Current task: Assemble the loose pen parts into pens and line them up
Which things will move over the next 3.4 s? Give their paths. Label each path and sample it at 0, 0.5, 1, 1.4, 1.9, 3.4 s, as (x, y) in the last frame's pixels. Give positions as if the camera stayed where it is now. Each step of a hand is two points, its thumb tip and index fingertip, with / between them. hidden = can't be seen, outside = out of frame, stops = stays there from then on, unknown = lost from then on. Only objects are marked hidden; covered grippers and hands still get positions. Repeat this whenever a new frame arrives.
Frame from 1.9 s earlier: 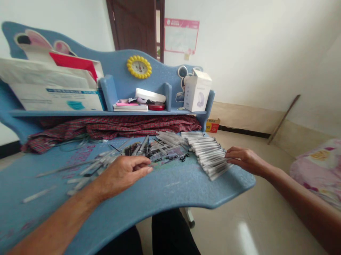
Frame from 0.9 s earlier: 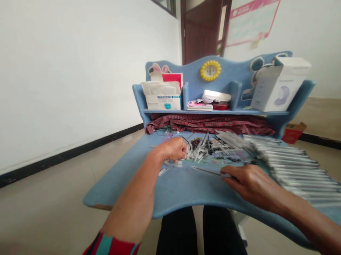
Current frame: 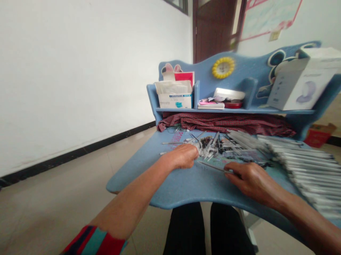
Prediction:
translucent grey pen: (217, 168) (218, 168) (228, 169) (243, 164) (223, 162) (224, 160)
clear pen cap: hidden (195, 153) (205, 158) (221, 168) hidden hidden
left hand: (188, 161)/(194, 166) (197, 151)/(197, 149) (207, 158)/(203, 155) (223, 177)/(222, 171) (220, 177)/(215, 178) (219, 173)/(219, 175)
right hand: (228, 174)/(225, 175) (232, 179)/(227, 181) (245, 180)/(242, 187) (261, 158)/(264, 160) (223, 151)/(227, 159) (228, 147)/(233, 152)

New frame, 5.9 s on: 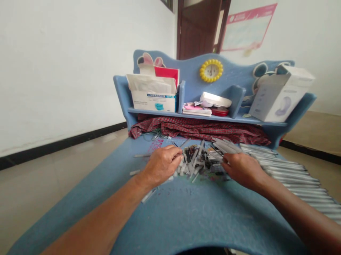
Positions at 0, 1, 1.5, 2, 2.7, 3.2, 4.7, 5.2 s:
translucent grey pen barrel: hidden hidden (185, 156) (188, 160) (191, 158) (191, 162) (198, 173) (199, 173)
left hand: (181, 157)/(183, 159) (181, 161)/(184, 161) (184, 162)/(186, 163) (186, 166)/(190, 166) (192, 166)/(194, 164) (194, 171)/(194, 167) (197, 182)/(198, 182) (196, 181)/(197, 183)
right hand: (224, 163)/(227, 167) (207, 163)/(204, 167) (234, 135)/(234, 137) (228, 138)/(229, 140) (210, 168)/(209, 168) (214, 168)/(213, 168) (212, 170)/(212, 171) (213, 171)/(211, 174)

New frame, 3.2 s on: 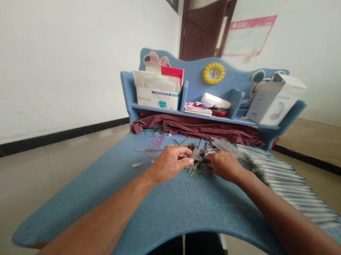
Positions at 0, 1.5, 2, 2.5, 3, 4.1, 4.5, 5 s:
translucent grey pen barrel: (192, 155) (198, 166) stops
left hand: (194, 163)/(194, 161) (197, 174)/(197, 174) (195, 172)/(196, 175) (194, 173)/(195, 177) (195, 174)/(196, 178) (197, 173)/(197, 176) (197, 174)/(197, 176) (193, 171)/(195, 171)
right hand: (211, 164)/(211, 164) (211, 164)/(210, 165) (211, 165)/(210, 168) (210, 166)/(209, 170) (210, 171)/(206, 172) (205, 163)/(209, 172) (205, 163)/(211, 173) (201, 160)/(212, 173)

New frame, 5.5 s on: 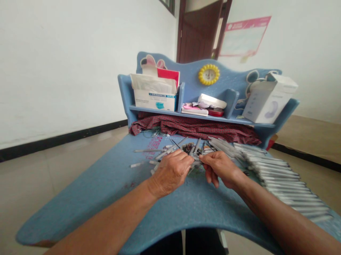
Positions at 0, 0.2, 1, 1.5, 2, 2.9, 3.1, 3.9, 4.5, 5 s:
translucent grey pen barrel: (196, 162) (196, 162) (199, 161) (197, 162) (198, 164) (203, 154) (202, 152) (207, 162) (198, 164) (198, 166)
clear pen cap: hidden hidden hidden hidden hidden (179, 157) (180, 154) (196, 173) hidden hidden
left hand: (190, 165)/(191, 167) (190, 166)/(191, 166) (192, 170)/(191, 169) (191, 169)/(188, 170) (166, 172)/(170, 176) (180, 153)/(175, 152) (180, 152)/(175, 152) (195, 183)/(194, 179) (195, 186)/(191, 186) (195, 186)/(190, 185)
right hand: (198, 156)/(206, 169) (198, 155)/(205, 169) (205, 147)/(210, 161) (202, 158)/(200, 158) (205, 153)/(205, 158) (213, 153)/(213, 151) (216, 150)/(216, 149) (210, 156)/(210, 161) (198, 162)/(200, 168) (198, 164)/(202, 170)

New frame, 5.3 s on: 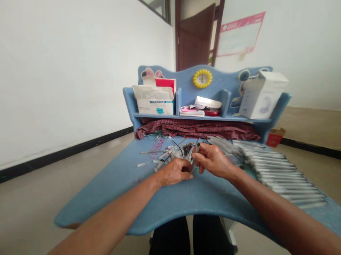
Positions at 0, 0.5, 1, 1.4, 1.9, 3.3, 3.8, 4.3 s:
translucent grey pen barrel: (194, 157) (195, 157) (252, 165) hidden hidden hidden hidden hidden
left hand: (193, 180)/(188, 178) (193, 171)/(184, 171) (196, 176)/(192, 178) (195, 173)/(191, 175) (182, 152)/(179, 157) (173, 157)/(174, 160) (175, 157)/(175, 161) (187, 162)/(187, 158)
right hand: (190, 156)/(193, 159) (201, 152)/(195, 145) (265, 164)/(261, 165) (289, 172)/(282, 173) (261, 171)/(258, 172) (213, 154)/(211, 154) (214, 154)/(212, 154) (189, 149)/(192, 149)

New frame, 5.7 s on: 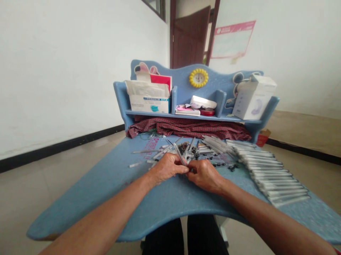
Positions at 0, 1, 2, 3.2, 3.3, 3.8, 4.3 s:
translucent grey pen barrel: (181, 157) (177, 154) (186, 160) (189, 159) (188, 159) (189, 161) (191, 162)
small black pen end plug: hidden hidden (213, 174) (197, 155) (196, 155) (196, 156) (197, 157)
left hand: (188, 171)/(189, 169) (185, 164)/(185, 158) (186, 163)/(186, 165) (187, 166)/(189, 166) (187, 166)/(188, 166) (188, 169)/(191, 170) (189, 169)/(191, 169)
right hand: (189, 173)/(188, 175) (195, 165)/(193, 169) (192, 153)/(186, 157) (198, 155)/(197, 154) (196, 155)/(196, 155) (198, 158)/(195, 157) (198, 161)/(195, 158)

